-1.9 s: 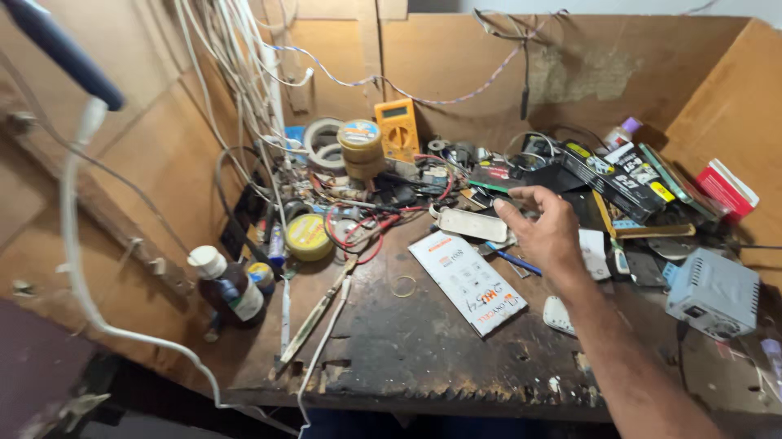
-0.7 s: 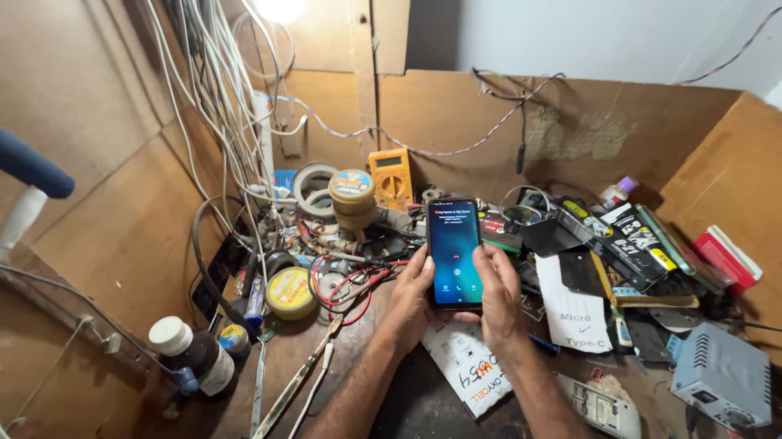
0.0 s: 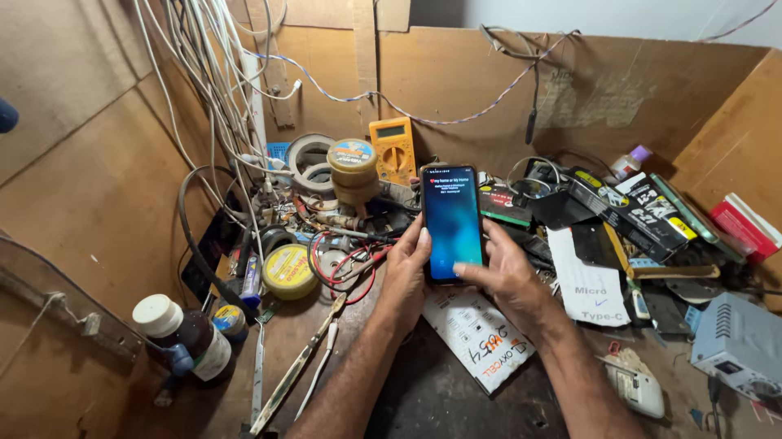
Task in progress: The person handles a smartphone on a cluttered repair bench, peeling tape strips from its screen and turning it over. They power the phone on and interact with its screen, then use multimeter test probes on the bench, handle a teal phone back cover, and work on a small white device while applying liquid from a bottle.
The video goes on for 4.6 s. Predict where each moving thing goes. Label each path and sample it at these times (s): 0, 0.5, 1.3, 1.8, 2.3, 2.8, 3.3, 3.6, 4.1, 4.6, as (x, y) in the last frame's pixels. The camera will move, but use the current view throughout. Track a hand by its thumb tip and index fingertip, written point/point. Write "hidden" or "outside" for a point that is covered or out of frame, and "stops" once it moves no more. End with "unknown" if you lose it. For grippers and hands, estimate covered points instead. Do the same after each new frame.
black smartphone: (451, 223) (448, 220) (451, 226) (444, 234) (471, 198) (476, 163) (477, 175) (478, 197) (478, 204) (470, 197)
left hand: (425, 227)/(436, 203) (423, 225)/(435, 204) (426, 228)/(439, 208) (419, 231)/(437, 218) (454, 196)/(467, 199) (464, 167)/(472, 160) (462, 174)/(465, 163) (464, 184)/(463, 175) (462, 186)/(456, 190) (441, 188)/(457, 186)
right hand: (457, 267)/(458, 221) (482, 243)/(465, 223) (508, 225)/(470, 223) (547, 218)/(506, 219) (603, 224)/(565, 215) (597, 220)/(559, 215) (594, 217)/(549, 215) (594, 217)/(549, 214) (594, 217)/(548, 214) (619, 230)/(576, 218)

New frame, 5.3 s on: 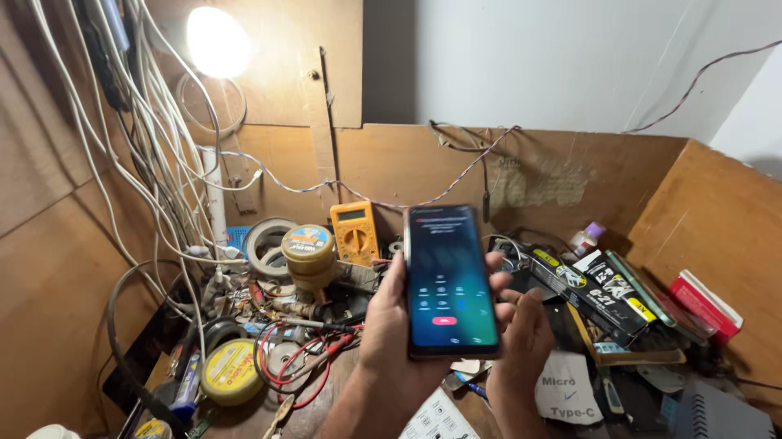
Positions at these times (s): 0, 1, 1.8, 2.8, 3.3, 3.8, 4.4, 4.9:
black smartphone: (448, 280) (431, 313) (446, 282) stops
white Oxycell packet: (440, 421) (440, 421) (440, 421) (428, 352) (538, 298) (514, 320) stops
loose rubber band: (352, 438) (352, 438) (352, 438) (352, 438) outside (375, 394) (379, 339) (379, 339)
left hand: (398, 247)/(491, 253) (395, 281)/(425, 286) (430, 262)/(431, 270) (384, 287)/(385, 297) outside/(356, 436) (365, 327)/(364, 315) (400, 376)/(403, 365) (417, 400)/(413, 393)
right hand: (537, 287)/(504, 287) (544, 295)/(504, 298) (527, 298)/(489, 304) (452, 343)/(455, 329) (566, 297)/(596, 282) (547, 391)/(553, 377) (525, 425)/(521, 416) (492, 420)/(508, 421)

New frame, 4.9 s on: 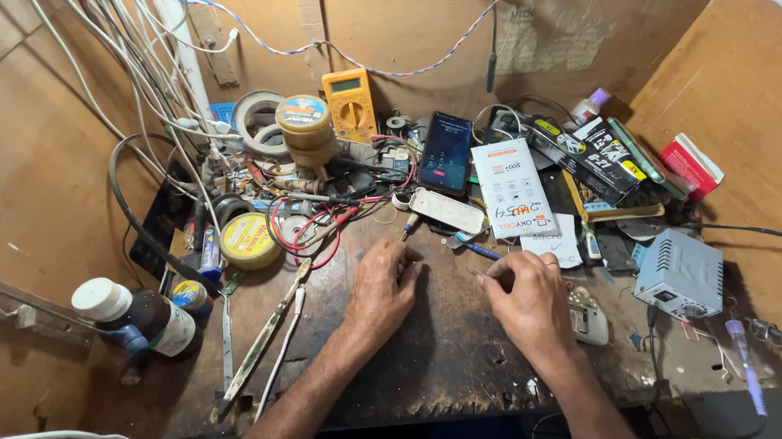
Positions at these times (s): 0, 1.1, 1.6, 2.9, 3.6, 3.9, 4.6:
small SIM card tray: (480, 278) (447, 271) (451, 273) (449, 275) (448, 216) (453, 229) (469, 237)
left hand: (418, 265)/(414, 260) (433, 268)/(443, 271) (439, 272)/(450, 276) (439, 275)/(442, 283) (434, 222)/(434, 219) (437, 232)/(441, 228) (459, 235)/(461, 221)
right hand: (483, 278)/(496, 278) (463, 280)/(462, 257) (465, 273)/(464, 269) (459, 269)/(460, 266) (462, 278)/(468, 275) (468, 282)/(471, 278) (483, 241)/(480, 241)

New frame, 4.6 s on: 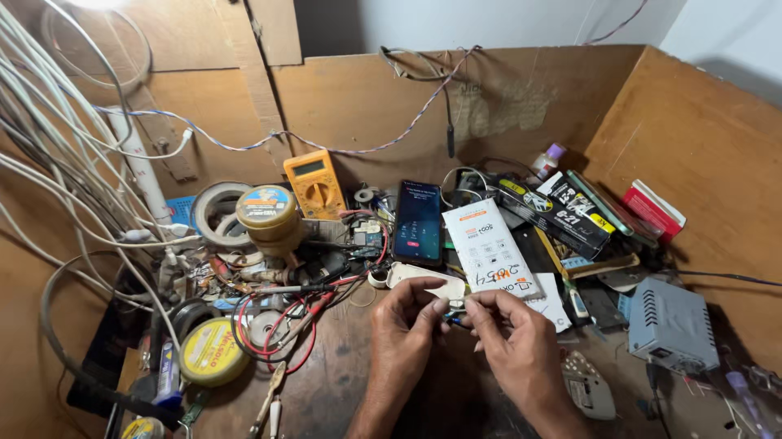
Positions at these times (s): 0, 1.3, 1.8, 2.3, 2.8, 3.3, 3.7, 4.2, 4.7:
small SIM card tray: (455, 305) (464, 360) stops
teal phone wrapped in rubber bands: (599, 204) (599, 204) (599, 204) (615, 184) (418, 278) (382, 280) (403, 285) (412, 276) (461, 297)
left hand: (444, 301)/(443, 285) (393, 276)/(415, 283) (401, 274)/(419, 278) (406, 273)/(421, 273) (398, 269)/(399, 257) (406, 267)/(400, 256) (427, 270)/(407, 252) (337, 266)/(380, 242) (362, 250)/(428, 264)
right hand: (469, 304)/(466, 303) (623, 208)/(652, 222) (598, 211)/(626, 231) (630, 204)/(663, 221) (420, 309)/(459, 256) (407, 333)/(425, 286) (445, 314)/(453, 284) (493, 283)/(473, 277) (520, 245)/(508, 248)

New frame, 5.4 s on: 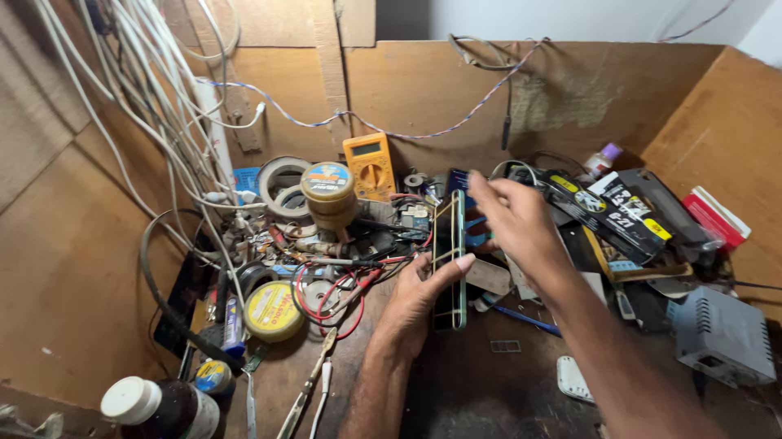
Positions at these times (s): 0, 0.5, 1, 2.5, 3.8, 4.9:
teal phone wrapped in rubber bands: (451, 260) (438, 251) (442, 253) (495, 269) (416, 252) (418, 249)
left hand: (464, 262)/(463, 252) (442, 247)/(437, 253) (447, 242)/(446, 243) (504, 314)/(478, 233) (406, 236)/(415, 244) (419, 240)/(413, 228)
right hand: (477, 183)/(469, 204) (485, 282)/(470, 283) (488, 286)/(473, 287) (528, 304)/(484, 239) (474, 277)/(464, 270) (472, 281)/(469, 268)

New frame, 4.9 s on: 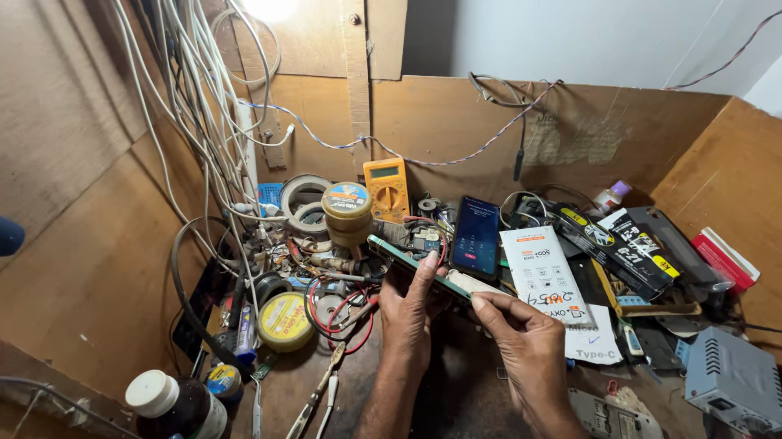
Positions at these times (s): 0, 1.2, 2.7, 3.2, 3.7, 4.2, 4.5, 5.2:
teal phone wrapped in rubber bands: (426, 271) (416, 288) (415, 292) (422, 289) (418, 291) (418, 291) (417, 290) (424, 280)
left hand: (429, 261)/(423, 250) (397, 258)/(421, 231) (403, 258)/(423, 239) (400, 260)/(420, 256) (407, 256)/(423, 266) (408, 261)/(435, 277) (408, 261)/(433, 277) (423, 255)/(437, 255)
right hand: (479, 306)/(476, 293) (496, 318)/(477, 310) (483, 301)/(475, 300) (478, 318)/(477, 292) (467, 331)/(473, 315) (464, 328)/(471, 318) (459, 326)/(468, 319) (472, 329)/(482, 315)

